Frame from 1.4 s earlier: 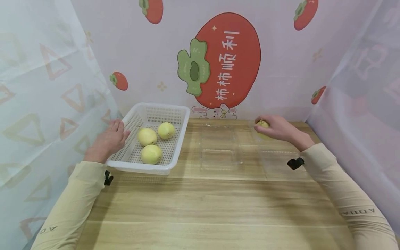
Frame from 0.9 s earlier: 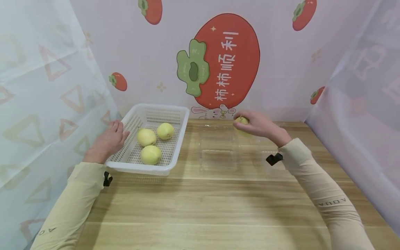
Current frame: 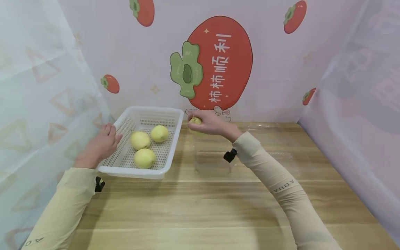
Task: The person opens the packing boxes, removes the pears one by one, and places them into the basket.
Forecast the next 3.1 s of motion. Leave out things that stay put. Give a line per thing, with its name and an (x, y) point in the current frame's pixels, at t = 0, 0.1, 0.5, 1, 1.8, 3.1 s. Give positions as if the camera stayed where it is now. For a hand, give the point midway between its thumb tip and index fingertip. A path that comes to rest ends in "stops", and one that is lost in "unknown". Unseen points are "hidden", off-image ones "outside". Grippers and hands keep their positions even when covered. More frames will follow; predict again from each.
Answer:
yellow pear: (197, 124) (193, 125) (173, 126) (160, 136) (161, 146) (161, 150)
left hand: (114, 131) (114, 130) (114, 129) (114, 130) (114, 130) (115, 138)
right hand: (185, 125) (181, 125) (161, 126) (145, 133) (144, 143) (165, 124)

